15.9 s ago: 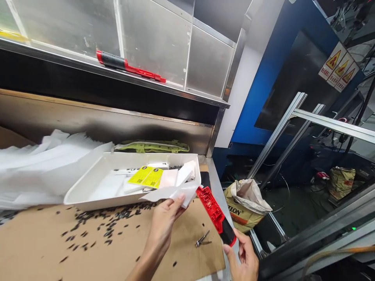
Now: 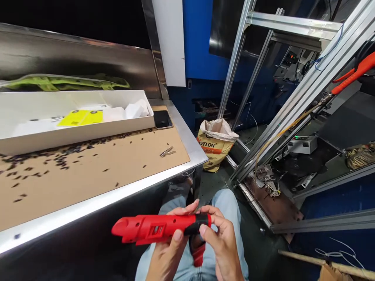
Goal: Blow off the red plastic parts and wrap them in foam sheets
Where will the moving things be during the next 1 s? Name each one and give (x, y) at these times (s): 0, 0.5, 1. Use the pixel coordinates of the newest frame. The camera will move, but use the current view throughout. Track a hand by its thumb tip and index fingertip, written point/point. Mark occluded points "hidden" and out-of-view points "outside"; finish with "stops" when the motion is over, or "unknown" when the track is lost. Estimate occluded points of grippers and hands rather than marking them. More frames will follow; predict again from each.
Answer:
red and black plastic housing: (161, 228) (159, 219) (152, 203)
left hand: (178, 229)/(181, 214) (178, 218)/(180, 209) (155, 202)/(162, 195)
right hand: (200, 228)/(194, 223) (195, 212)/(190, 211) (193, 212)/(190, 211)

